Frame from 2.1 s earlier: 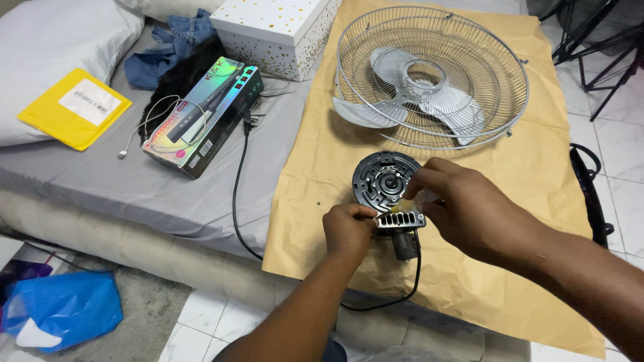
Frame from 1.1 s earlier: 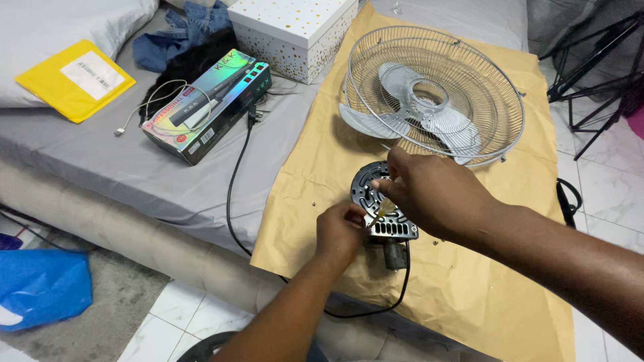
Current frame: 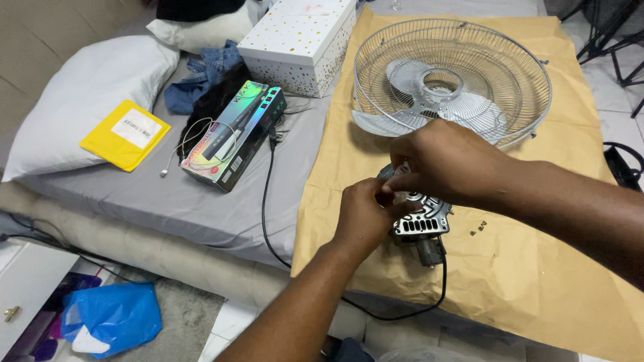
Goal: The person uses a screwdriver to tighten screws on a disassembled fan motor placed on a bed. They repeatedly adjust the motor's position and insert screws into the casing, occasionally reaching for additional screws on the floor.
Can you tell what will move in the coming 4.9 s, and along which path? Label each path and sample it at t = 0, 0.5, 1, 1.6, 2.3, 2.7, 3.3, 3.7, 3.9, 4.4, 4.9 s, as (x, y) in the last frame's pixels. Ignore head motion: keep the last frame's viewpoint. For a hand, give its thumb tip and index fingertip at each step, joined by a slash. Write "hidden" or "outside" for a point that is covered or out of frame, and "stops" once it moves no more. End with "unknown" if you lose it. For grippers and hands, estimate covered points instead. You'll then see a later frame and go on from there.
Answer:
black fan motor with power cord: (419, 209) (417, 210) (417, 211) (421, 213) (409, 214) (414, 213) (417, 220) (403, 200) (396, 199) (394, 187) (394, 187)
screwdriver with yellow and clear handle: (401, 181) (396, 188) (400, 190) (400, 204) (390, 202) (392, 198) (401, 205) (408, 209) (399, 206) stops
left hand: (412, 209)/(395, 199) (408, 208)/(395, 198) (408, 207)/(400, 190) (398, 215)/(396, 205) (399, 211)/(391, 209) (398, 213)/(397, 205) (402, 215)/(401, 210) (396, 237)/(377, 226) (396, 235)/(384, 238) (391, 221)/(382, 225) (395, 225)/(387, 226)
right hand: (395, 192)/(413, 176) (383, 196)/(411, 178) (393, 194)/(411, 176) (404, 200)/(384, 200) (374, 189)/(398, 176) (398, 199)/(371, 198) (380, 199)/(412, 191) (413, 214)/(402, 197) (414, 210)/(407, 197) (412, 216)/(431, 208) (402, 203)/(428, 202)

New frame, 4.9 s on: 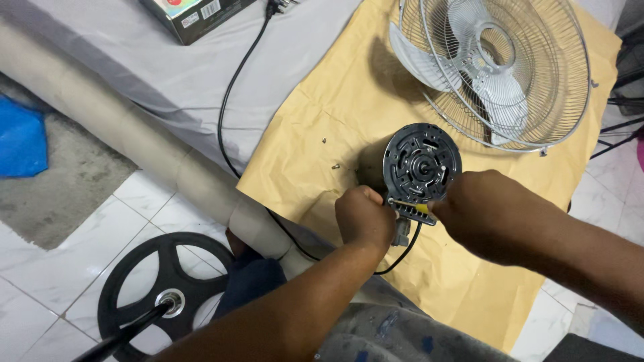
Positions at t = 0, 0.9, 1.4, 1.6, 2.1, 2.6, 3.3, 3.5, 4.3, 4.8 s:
black fan motor with power cord: (415, 171) (412, 176) (408, 180) (410, 179) (405, 176) (414, 181) (410, 182) (410, 182) (406, 179) (434, 189)
screwdriver with yellow and clear handle: (425, 208) (437, 230) (437, 231) (443, 237) (438, 223) (449, 241) (440, 248) (448, 231) (444, 260) hidden
left hand: (392, 211)/(383, 208) (400, 220)/(391, 216) (397, 225)/(393, 222) (397, 220)/(393, 218) (400, 221)/(393, 216) (404, 223)/(396, 218) (402, 225)/(394, 221) (405, 226)/(398, 222) (404, 226)/(396, 221) (444, 229)/(437, 219)
right hand: (435, 207)/(463, 220) (446, 238)/(463, 250) (440, 238)/(467, 254) (449, 233)/(452, 256) (452, 236)/(473, 248) (450, 247)/(476, 253) (445, 258)/(461, 268) (468, 248)/(477, 246) (461, 245)/(471, 248) (454, 238)/(446, 220)

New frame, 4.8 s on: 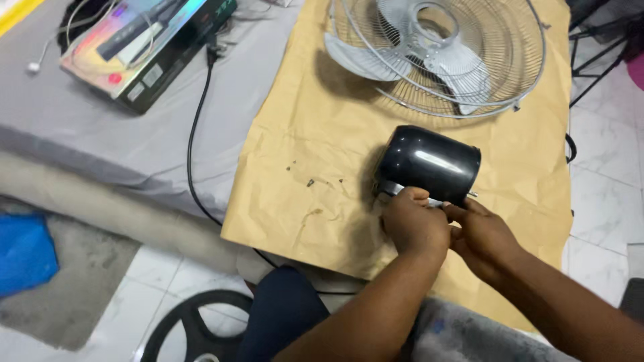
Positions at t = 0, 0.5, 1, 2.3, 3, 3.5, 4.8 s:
black fan motor with power cord: (428, 169) (435, 171) (426, 192) (426, 192) (426, 192) (426, 192) (425, 183)
screwdriver with yellow and clear handle: hidden hidden hidden (333, 251) (351, 311) (415, 321) (562, 286)
left hand: (437, 207)/(428, 198) (444, 216)/(445, 214) (395, 242)/(396, 238) (351, 283)/(344, 281) (355, 310)/(356, 319) (429, 329)/(422, 327) (496, 193)/(450, 138)
right hand: (450, 213)/(440, 197) (480, 230)/(467, 199) (492, 266)/(478, 264) (352, 282)/(351, 277) (372, 332)/(373, 330) outside (566, 297)/(552, 274)

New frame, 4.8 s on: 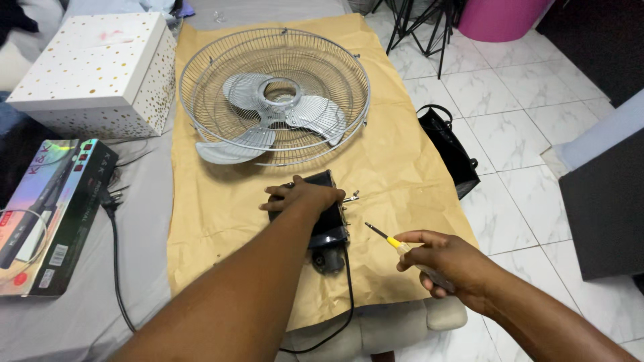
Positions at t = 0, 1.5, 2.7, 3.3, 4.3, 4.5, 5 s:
black fan motor with power cord: (317, 213) (306, 219) stops
screwdriver with yellow and clear handle: (404, 249) (351, 254) (350, 254) (351, 256) (347, 256) (347, 257) (343, 252)
left hand: (341, 200)/(291, 178) (292, 223)/(264, 196) (291, 224)/(267, 199) (290, 225)/(264, 199) (284, 229)/(268, 202) stops
right hand: (405, 259)/(400, 242) (367, 267)/(353, 248) (369, 266)/(353, 246) (369, 267)/(353, 249) (367, 267)/(349, 247) (366, 267)/(365, 253) (357, 261)/(355, 248)

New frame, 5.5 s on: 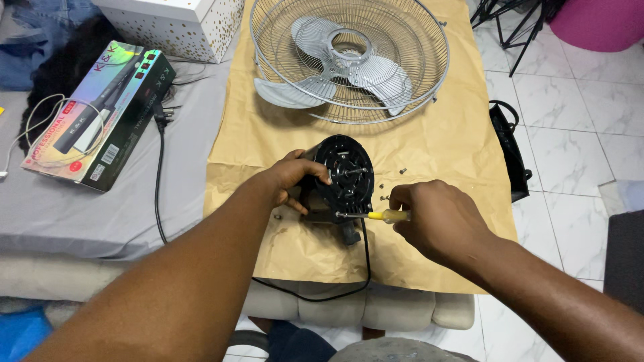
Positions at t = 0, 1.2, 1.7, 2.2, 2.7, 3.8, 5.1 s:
black fan motor with power cord: (338, 179) (338, 179) (339, 179) (337, 179) (337, 182) (336, 185) (326, 186)
screwdriver with yellow and clear handle: (385, 215) (382, 205) (391, 214) (376, 208) (386, 211) (380, 227) (367, 227)
right hand: (401, 228)/(397, 214) (392, 213)/(395, 201) (395, 223)/(405, 221) (389, 215)/(403, 216) (398, 216)/(409, 211) (377, 222)/(387, 243) (369, 235)/(380, 225)

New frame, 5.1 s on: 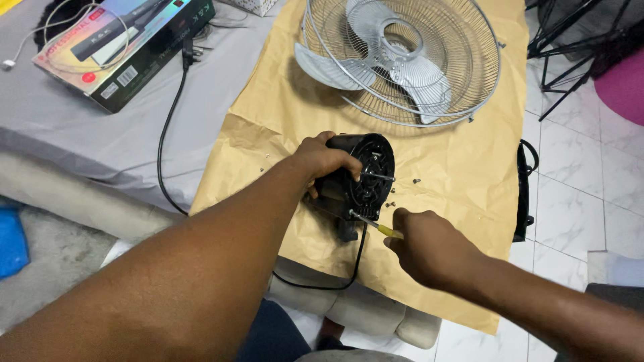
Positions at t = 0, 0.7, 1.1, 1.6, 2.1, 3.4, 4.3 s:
screwdriver with yellow and clear handle: (387, 231) (391, 211) (397, 228) (385, 211) (394, 216) (387, 214) (395, 228)
left hand: (354, 173)/(337, 138) (351, 169)/(333, 137) (349, 167)/(328, 132) (347, 165)/(324, 129) stops
right hand: (388, 240)/(401, 233) (403, 218)/(408, 212) (396, 228)/(404, 236) (395, 213)/(415, 223) (402, 229)/(410, 218) (388, 226)/(404, 215) (389, 225)/(398, 239)

